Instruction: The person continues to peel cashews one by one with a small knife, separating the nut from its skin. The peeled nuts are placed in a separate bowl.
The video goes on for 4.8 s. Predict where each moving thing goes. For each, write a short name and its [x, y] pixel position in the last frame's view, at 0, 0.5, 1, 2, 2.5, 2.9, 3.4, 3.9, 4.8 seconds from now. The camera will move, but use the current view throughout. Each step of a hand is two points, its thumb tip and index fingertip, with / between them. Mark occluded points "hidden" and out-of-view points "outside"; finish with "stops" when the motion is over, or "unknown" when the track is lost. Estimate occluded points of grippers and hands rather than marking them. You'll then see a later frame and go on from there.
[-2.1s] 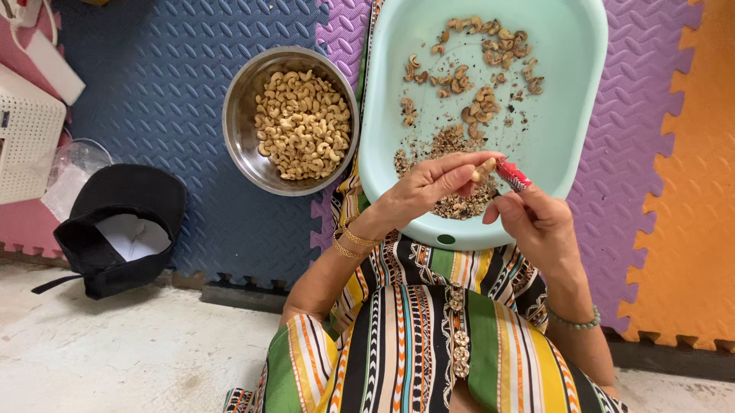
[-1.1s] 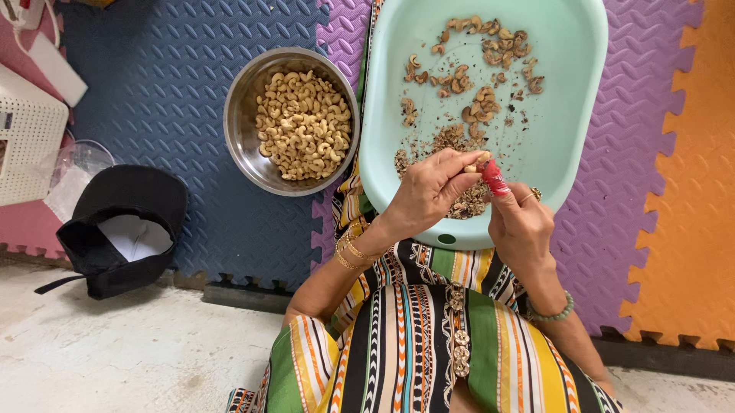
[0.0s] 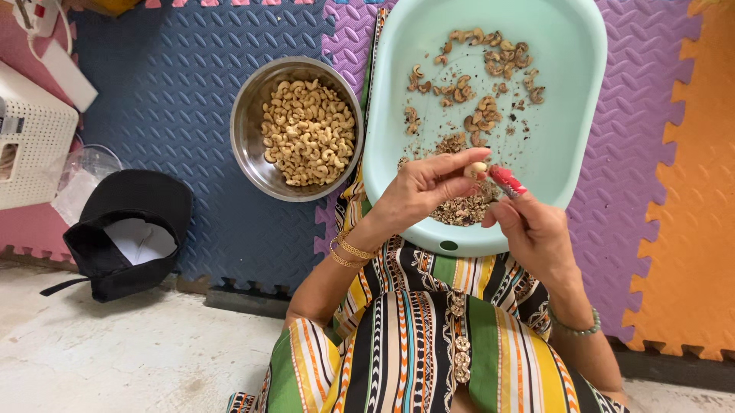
small peeling knife: [503, 188] [495, 187] [493, 187] [493, 189] [498, 184] [492, 185] [495, 186] [512, 185] [533, 185]
cashew nut: [477, 170] [474, 172] [473, 175] [473, 174] [476, 171] [472, 175] [472, 172] [452, 163] hidden
left hand: [471, 182]/[486, 150] [469, 185]/[483, 149] [473, 187]/[486, 155] [469, 189]/[486, 163] [471, 184]/[486, 157] [469, 187]/[480, 161] [465, 184]/[479, 159] [442, 182]/[454, 153] [460, 127]/[466, 120]
right hand: [497, 204]/[487, 189] [499, 202]/[492, 202] [500, 198]/[493, 181] [493, 196]/[481, 193] [498, 199]/[489, 207] [497, 198]/[491, 191] [496, 195]/[488, 198] [511, 196]/[505, 174] [539, 186]/[530, 170]

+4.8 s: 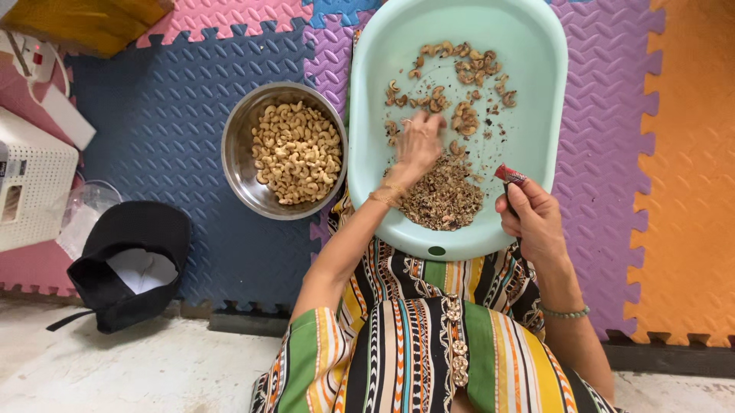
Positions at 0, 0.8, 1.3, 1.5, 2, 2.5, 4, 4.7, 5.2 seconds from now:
small peeling knife: [508, 185] [503, 183] [487, 180] [484, 180] [508, 182] [507, 184] [487, 184] stops
cashew nut: hidden [455, 145] [446, 161] [447, 166] [310, 155] hidden hidden hidden hidden
left hand: [437, 136]/[443, 128] [450, 141]/[457, 130] [448, 169]/[458, 146] [449, 174]/[454, 151] [314, 157]/[307, 149] [396, 137]/[404, 125] [414, 90]/[405, 68] [436, 129]/[437, 113] [429, 154]/[432, 146]
right hand: [513, 186]/[504, 171] [508, 184]/[499, 170] [489, 189]/[484, 162] [487, 189]/[480, 164] [512, 186]/[505, 168] [511, 188]/[505, 173] [490, 195]/[483, 207] [491, 194]/[483, 206] [492, 196]/[487, 178]

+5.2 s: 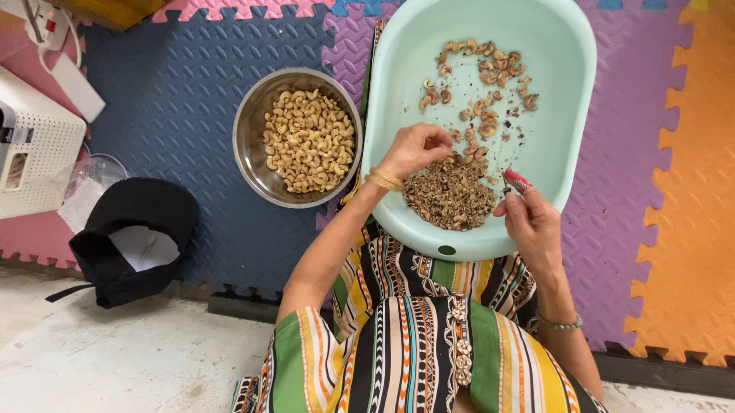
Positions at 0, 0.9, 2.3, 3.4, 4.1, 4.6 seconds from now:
small peeling knife: [510, 188] [501, 191] [499, 208] [492, 200] [494, 203] [503, 196]
cashew nut: [451, 153] [486, 179] [479, 198] [483, 183] stops
left hand: [451, 152]/[454, 144] [481, 189]/[486, 172] [471, 202]/[469, 190] [479, 193]/[484, 164] stops
right hand: [511, 199]/[507, 181] [500, 205]/[494, 180] [508, 216]/[497, 191] [496, 212]/[486, 204] [491, 210]/[487, 199] [506, 208]/[498, 181]

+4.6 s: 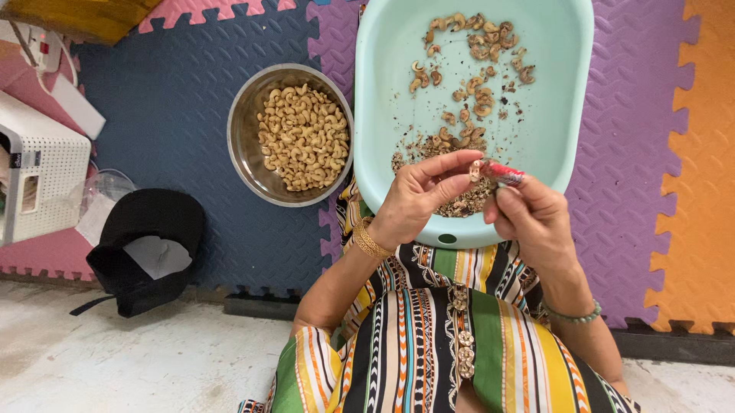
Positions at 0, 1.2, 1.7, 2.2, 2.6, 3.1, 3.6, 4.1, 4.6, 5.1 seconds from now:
small peeling knife: [497, 179] [485, 191] [486, 185] [482, 183] [498, 175] [485, 187] [483, 184] [479, 184] [486, 183] [495, 184]
right hand: [501, 191]/[491, 163] [490, 200]/[482, 197] [488, 195]/[481, 195] [482, 188]/[477, 190] [497, 188]/[487, 164] [493, 199]/[482, 193] [490, 192]/[480, 189] [486, 193]/[479, 190] [484, 187]/[475, 189] [490, 195]/[482, 177]

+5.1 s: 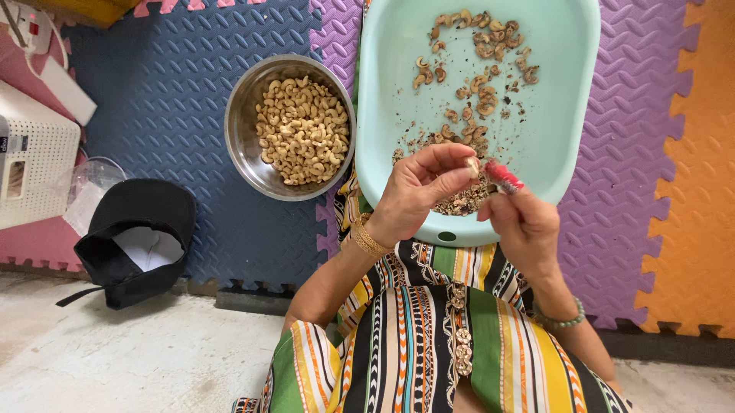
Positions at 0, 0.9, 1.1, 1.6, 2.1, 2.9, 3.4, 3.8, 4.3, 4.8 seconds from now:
right hand: [494, 195]/[486, 176] [495, 187]/[489, 168] [505, 189]/[495, 165] [489, 191]/[481, 190] [494, 187]/[487, 179] [495, 187]/[484, 171] [494, 185]/[485, 180] [497, 178]/[491, 163] [495, 181]/[484, 184] [495, 186]/[490, 181]

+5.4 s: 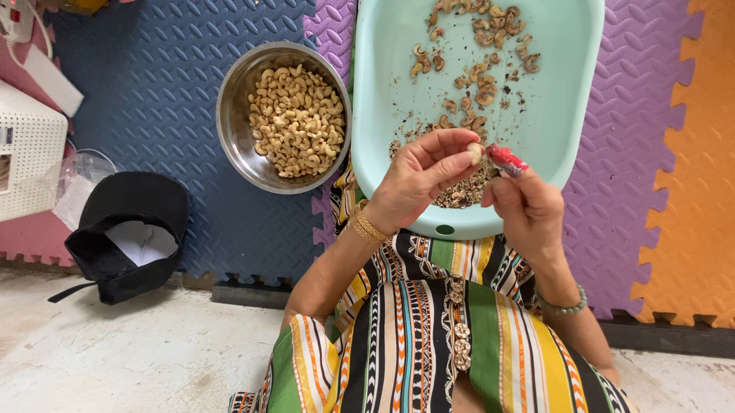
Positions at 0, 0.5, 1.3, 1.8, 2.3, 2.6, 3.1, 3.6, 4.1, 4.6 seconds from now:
left hand: [467, 157]/[474, 135] [475, 154]/[482, 132] [479, 153]/[484, 133] [478, 157]/[484, 135] [478, 161]/[484, 136] [478, 159]/[483, 135] [479, 161]/[483, 136] [475, 166]/[482, 141] [478, 177]/[481, 147] [475, 165]/[477, 139]

